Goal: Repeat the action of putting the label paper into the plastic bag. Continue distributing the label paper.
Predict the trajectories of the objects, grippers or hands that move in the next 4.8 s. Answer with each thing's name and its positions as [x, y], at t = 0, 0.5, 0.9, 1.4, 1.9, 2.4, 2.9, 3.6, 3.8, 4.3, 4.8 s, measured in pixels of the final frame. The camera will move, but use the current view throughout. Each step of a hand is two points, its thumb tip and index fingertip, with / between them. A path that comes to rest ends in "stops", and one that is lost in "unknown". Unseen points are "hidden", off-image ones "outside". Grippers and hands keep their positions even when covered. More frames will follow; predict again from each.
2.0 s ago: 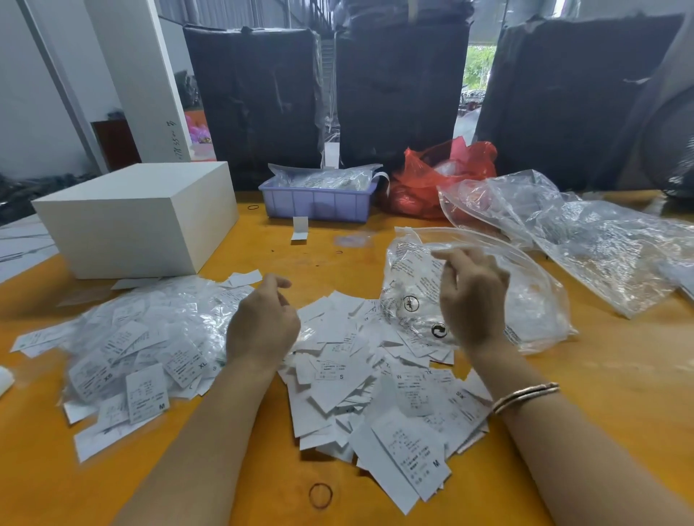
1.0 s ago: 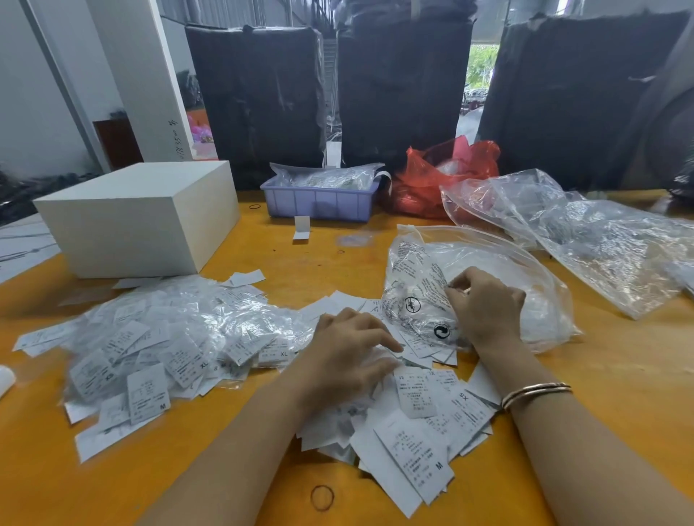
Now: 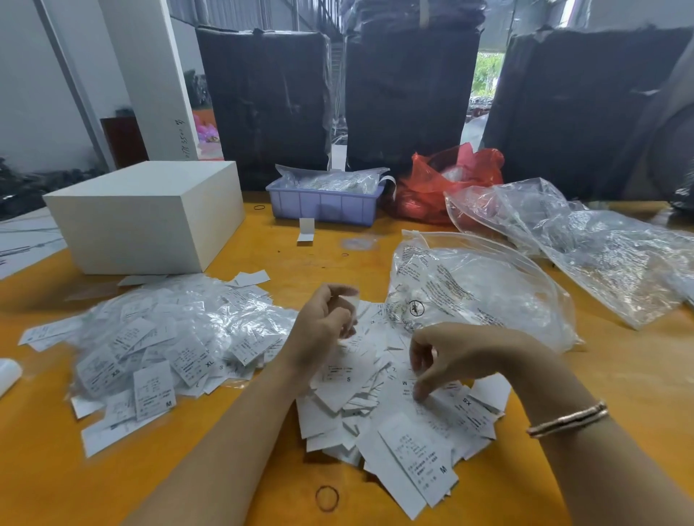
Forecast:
small clear plastic bag: [347, 314] [356, 310] [358, 311] [346, 300] [348, 312] [349, 327] [354, 324] [337, 303] [337, 300] [337, 300] [345, 309]
white printed label: [421, 395] [408, 317] [388, 337] [399, 297] [378, 325] [378, 298] [384, 297] [400, 290] [392, 287] [383, 301] [376, 316]
left hand: [346, 313]/[359, 295] [339, 297]/[370, 301] [360, 307]/[368, 309] [359, 296]/[357, 299] [346, 296]/[337, 277] [368, 308]/[370, 299] [370, 319]/[370, 296] [355, 301]/[347, 279] [351, 301]/[345, 278] [350, 306]/[348, 278] [358, 310]/[358, 287]
right hand: [406, 396]/[412, 369] [400, 303]/[392, 296] [364, 307]/[366, 319] [386, 306]/[394, 278] [357, 319]/[348, 321] [360, 314]/[368, 331] [368, 308]/[376, 326] [386, 296]/[378, 293] [384, 305]/[384, 284] [385, 308]/[376, 313] [379, 322]/[377, 332]

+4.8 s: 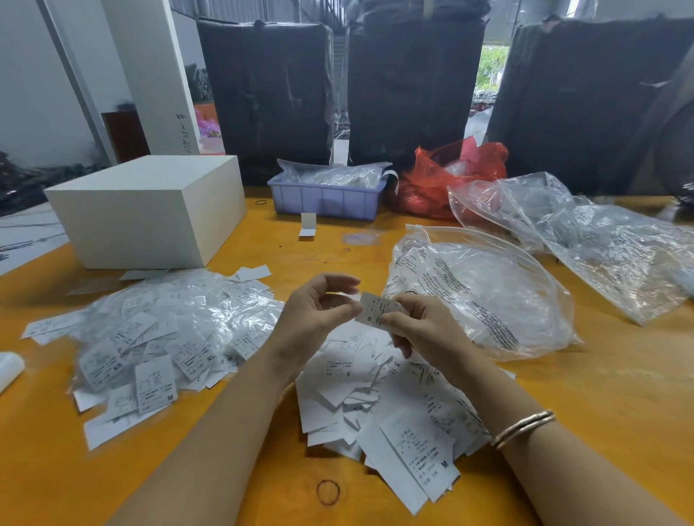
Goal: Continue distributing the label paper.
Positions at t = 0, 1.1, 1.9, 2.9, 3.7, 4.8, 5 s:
small clear plastic bag: [347, 304] [342, 318] [300, 318] hidden hidden hidden hidden
white printed label: [378, 311] [343, 323] hidden hidden hidden hidden hidden
small clear plastic bag: hidden hidden hidden hidden [363, 306] [331, 295] [329, 288]
white printed label: hidden hidden hidden hidden hidden [404, 348] [414, 313]
left hand: [360, 305]/[360, 282] [354, 298]/[351, 283] [278, 282]/[296, 280] [321, 303]/[340, 291] [376, 308]/[375, 312] [343, 296]/[326, 261] [348, 287]/[336, 266]
right hand: [381, 317]/[379, 327] [355, 315]/[352, 298] [464, 265]/[458, 251] [466, 290]/[461, 281] [376, 296]/[382, 267] [392, 335]/[395, 334] [404, 301]/[392, 292]

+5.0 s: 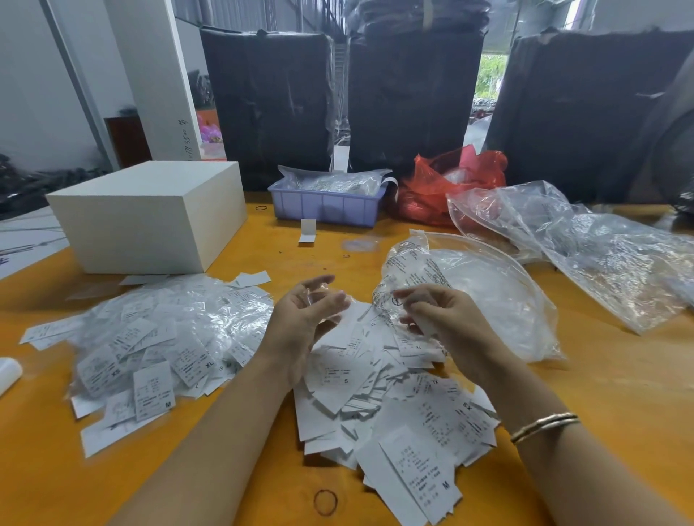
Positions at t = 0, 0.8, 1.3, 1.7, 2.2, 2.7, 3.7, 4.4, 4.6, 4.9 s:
small clear plastic bag: [327, 295] [341, 305] [344, 298] [346, 306] [352, 313] [345, 318] hidden hidden hidden hidden
white printed label: [412, 321] [373, 318] [374, 318] [377, 320] [373, 310] [343, 323] hidden hidden hidden hidden
small clear plastic bag: hidden hidden hidden hidden hidden hidden hidden [405, 292] [372, 318] [370, 318]
left hand: [346, 295]/[335, 273] [354, 299]/[342, 284] [358, 304]/[343, 270] [367, 313]/[360, 285] [366, 308]/[362, 290] [354, 307]/[350, 294] [307, 302]/[310, 287] [369, 313]/[373, 290] [369, 307]/[375, 295] [359, 306]/[361, 303]
right hand: [402, 309]/[391, 299] [360, 321]/[370, 292] [368, 315]/[371, 291] [377, 320]/[377, 287] [390, 305]/[403, 268] [365, 324]/[361, 275] [460, 308]/[456, 311] [422, 286]/[414, 284] [387, 303]/[377, 303] [385, 305]/[374, 303]

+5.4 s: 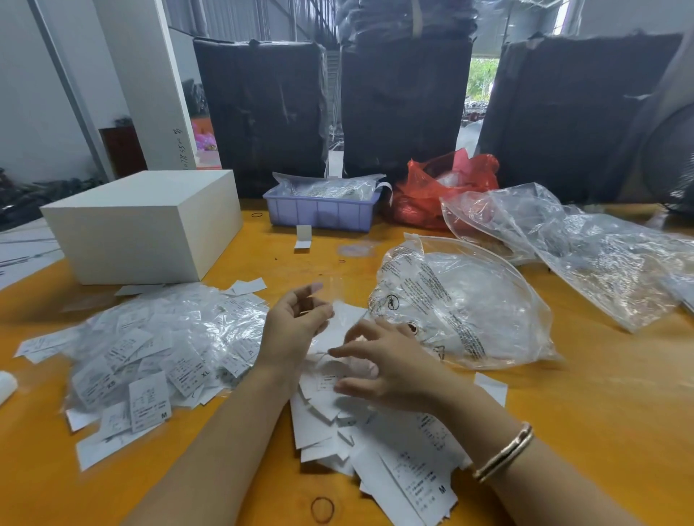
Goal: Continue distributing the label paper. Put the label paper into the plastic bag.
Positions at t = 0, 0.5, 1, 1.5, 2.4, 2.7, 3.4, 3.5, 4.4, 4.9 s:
small clear plastic bag: [325, 295] [319, 299] [314, 295] [328, 293] [336, 308] [340, 311] [306, 316] [291, 321] hidden hidden
white printed label: hidden [344, 375] [366, 324] [367, 317] [374, 312] [364, 313] [304, 310] [285, 317] hidden hidden
small clear plastic bag: hidden hidden hidden hidden hidden hidden hidden hidden [399, 298] [336, 315]
left hand: [329, 305]/[324, 283] [326, 298]/[324, 293] [321, 293]/[308, 281] [336, 298]/[321, 281] [354, 308]/[340, 286] [354, 309]/[348, 291] [308, 298]/[306, 290] [284, 304]/[282, 289] [353, 309]/[358, 289] [336, 292]/[331, 299]
right hand: [330, 384]/[323, 350] [342, 359]/[340, 359] [375, 317]/[382, 318] [373, 311]/[374, 304] [380, 306]/[383, 300] [379, 302]/[381, 299] [439, 283]/[431, 271] [464, 287]/[454, 274] [418, 292]/[402, 294] [349, 345]/[340, 315]

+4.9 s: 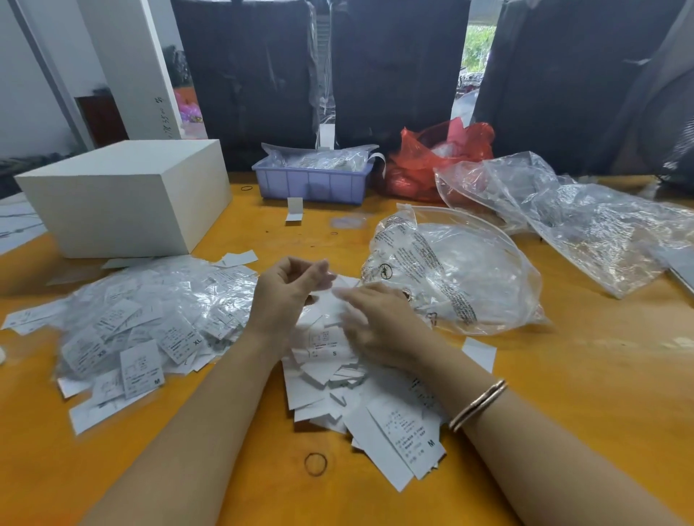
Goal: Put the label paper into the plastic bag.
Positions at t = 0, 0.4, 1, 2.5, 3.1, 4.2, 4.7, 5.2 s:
small clear plastic bag: [327, 282] [322, 281] [328, 283] [328, 273] [327, 262] [323, 265] [327, 274] [345, 275]
white printed label: hidden [352, 292] [351, 301] [374, 262] [374, 264] [371, 263] [367, 273] [368, 283]
left hand: [327, 258]/[322, 266] [314, 253]/[315, 274] [327, 256]/[324, 280] [339, 274]/[330, 270] [339, 273]/[330, 255] [330, 261]/[334, 270] [331, 264]/[335, 271] [345, 274]/[339, 262]
right hand: [341, 313]/[331, 284] [369, 284]/[363, 287] [355, 285]/[350, 295] [386, 264]/[386, 267] [381, 271]/[382, 265] [385, 271]/[387, 266] [381, 276]/[376, 268] [343, 282]/[348, 289]

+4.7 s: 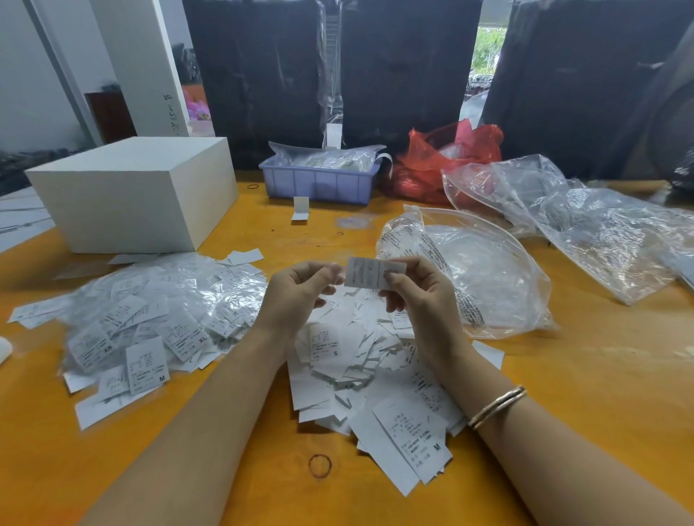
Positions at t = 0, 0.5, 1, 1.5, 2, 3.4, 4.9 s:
small clear plastic bag: [334, 274] [353, 276] [345, 285] [336, 286] [340, 284] [343, 308] hidden
white printed label: [374, 274] [376, 285] [413, 259] [381, 265] [375, 277] [342, 313] hidden
left hand: [339, 264]/[342, 271] [352, 275]/[347, 263] [348, 272]/[347, 270] [345, 272]/[343, 271] [347, 271]/[346, 268] [358, 289]/[355, 284] [356, 271]/[360, 249]
right hand: [389, 277]/[384, 269] [351, 282]/[355, 289] [405, 257]/[409, 229] [398, 258]/[395, 254] [389, 270]/[385, 264] [359, 298]/[354, 288] [377, 270]/[373, 277]

